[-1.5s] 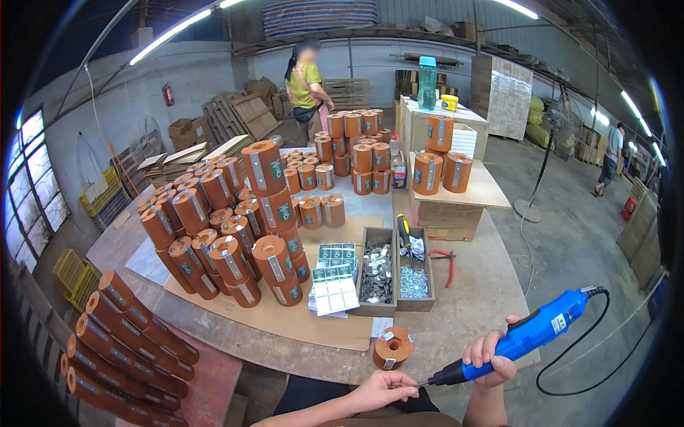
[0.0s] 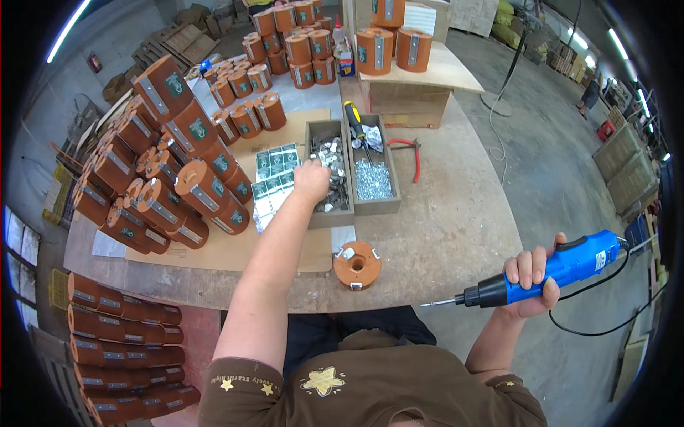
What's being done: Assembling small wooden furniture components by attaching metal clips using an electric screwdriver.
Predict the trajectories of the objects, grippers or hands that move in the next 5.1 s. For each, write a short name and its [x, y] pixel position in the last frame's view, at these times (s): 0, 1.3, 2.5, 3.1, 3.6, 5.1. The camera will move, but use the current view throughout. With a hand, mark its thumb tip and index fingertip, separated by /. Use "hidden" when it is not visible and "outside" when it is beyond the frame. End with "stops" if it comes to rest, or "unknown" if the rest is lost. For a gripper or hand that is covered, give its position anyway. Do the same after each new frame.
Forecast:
blue electric screwdriver: [545, 272] [518, 282] [546, 278] [550, 285] [543, 283] [514, 247]
small silver screw: [424, 305] [397, 324] [425, 336] [424, 346] [399, 327] [396, 298]
left hand: [323, 184]/[323, 179] [357, 299]/[355, 278] [347, 288]/[344, 286] [351, 283]/[352, 279] [358, 275]/[357, 272] [364, 291]/[364, 278]
right hand: [550, 284]/[562, 228] [537, 290]/[540, 228] [528, 296]/[542, 239] [523, 304]/[540, 246] [528, 295]/[537, 239] [517, 246]/[520, 203]

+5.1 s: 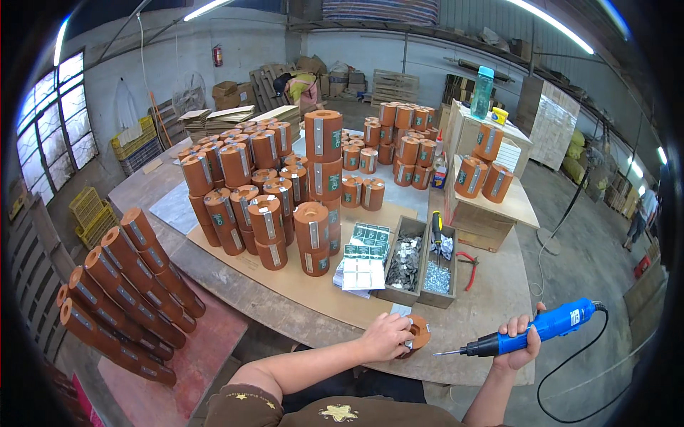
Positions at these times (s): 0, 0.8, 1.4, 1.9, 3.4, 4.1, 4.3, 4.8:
blue electric screwdriver: [531, 331] [515, 335] [516, 328] [511, 316] [488, 289] [484, 292] [484, 293] [505, 299]
small silver screw: [436, 354] [423, 344] [428, 338] [429, 330] hidden hidden hidden hidden
right hand: [534, 328]/[542, 301] [506, 336]/[523, 301] [502, 329]/[520, 296] [471, 323]/[497, 287] [435, 313]/[454, 279] [431, 318]/[448, 285] [431, 318]/[448, 285] [458, 317]/[478, 283]

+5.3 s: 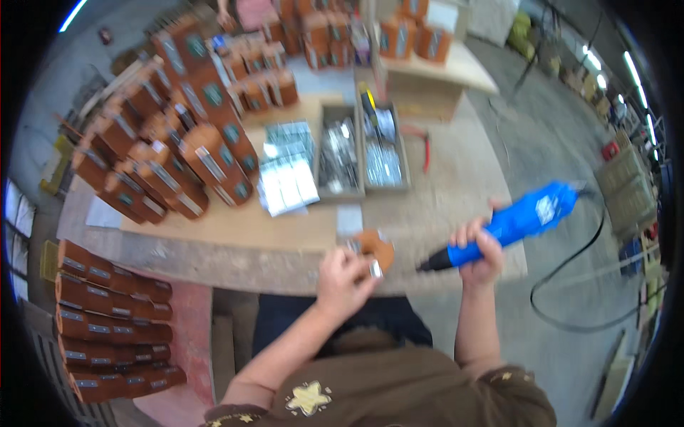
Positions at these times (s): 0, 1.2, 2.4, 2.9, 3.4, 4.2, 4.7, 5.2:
blue electric screwdriver: [504, 226] [452, 232] [490, 254] [464, 245] [461, 244] [462, 243] [459, 242] [471, 235]
brown wooden cylinder with center hole: [370, 253] [366, 259] [355, 259] [358, 252] [360, 245] stops
small flat metal clip: [375, 269] hidden hidden [340, 250] [344, 233] [350, 232] stops
left hand: [376, 278]/[372, 263] [349, 280]/[354, 258] [384, 307]/[382, 305] [370, 275]/[334, 241] [357, 276]/[341, 234] [377, 175]/[379, 172] [391, 163]/[394, 160] [342, 291]/[343, 285]
right hand: [484, 238]/[493, 200] [440, 233]/[437, 218] [500, 250]/[493, 222] [467, 236]/[464, 223] [465, 238]/[460, 223] [462, 240]/[459, 224] [451, 243]/[450, 227] [469, 233]/[465, 210]

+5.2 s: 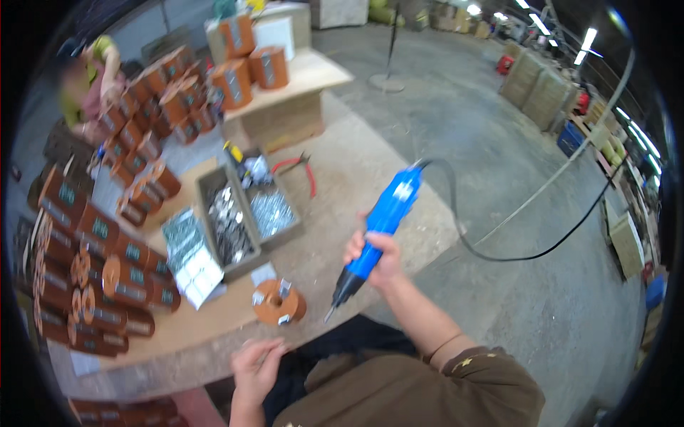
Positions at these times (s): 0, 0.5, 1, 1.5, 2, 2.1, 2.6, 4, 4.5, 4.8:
blue electric screwdriver: [377, 235] [375, 262] [379, 271] [389, 285] [438, 265] [451, 261] [457, 251] [426, 273] [398, 266] [345, 266]
small silver screw: hidden [310, 343] [318, 343] [329, 342] [334, 338] [343, 331] [346, 322] [329, 340] [299, 325] [271, 329]
left hand: [281, 346]/[278, 341] [307, 348]/[307, 345] [315, 347]/[316, 345] [328, 345]/[325, 345] [310, 316]/[297, 255] [264, 236]/[258, 213] [251, 238]/[246, 229] [284, 310]/[280, 304] [302, 322]/[293, 308] [305, 322]/[291, 309]
right hand: [372, 236]/[361, 213] [385, 255]/[362, 212] [388, 277]/[362, 222] [393, 315]/[372, 234] [461, 274]/[448, 202] [472, 269]/[462, 201] [475, 263]/[465, 199] [450, 280]/[433, 213] [406, 275]/[395, 199] [311, 294]/[316, 215]

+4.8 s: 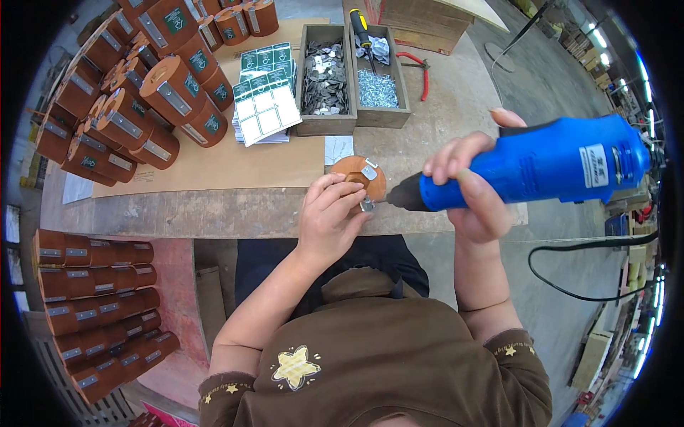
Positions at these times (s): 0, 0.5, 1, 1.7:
blue electric screwdriver: [518, 168] [510, 139] [509, 146] [512, 165]
right hand: [469, 177]/[502, 104] [429, 158]/[462, 79] [422, 166]/[459, 85] [436, 177]/[475, 98]

